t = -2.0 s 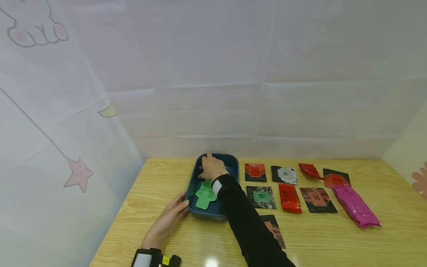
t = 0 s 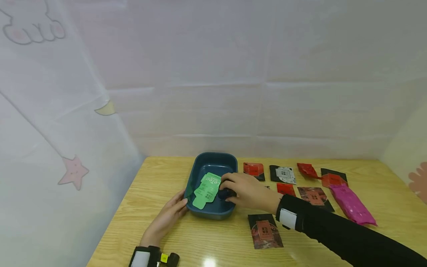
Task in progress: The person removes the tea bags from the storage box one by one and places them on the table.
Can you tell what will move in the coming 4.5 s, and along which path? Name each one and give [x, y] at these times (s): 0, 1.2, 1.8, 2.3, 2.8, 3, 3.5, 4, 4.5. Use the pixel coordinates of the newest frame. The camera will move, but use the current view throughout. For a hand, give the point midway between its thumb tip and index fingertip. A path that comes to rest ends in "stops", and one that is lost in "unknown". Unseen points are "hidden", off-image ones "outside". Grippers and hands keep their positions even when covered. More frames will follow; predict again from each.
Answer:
navy blue tea packet: [226, 194] [286, 216] [292, 225] [298, 228] [300, 230] [299, 229] [300, 229] [298, 230] [296, 236]
right hand: [228, 197] [291, 229] [296, 241] [301, 245] [306, 244] [308, 243] [310, 246] [299, 233] [282, 221]

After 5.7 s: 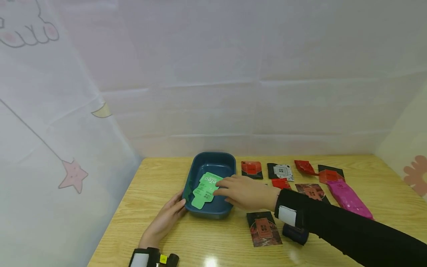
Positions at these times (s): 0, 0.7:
right hand: [224, 200] [214, 191]

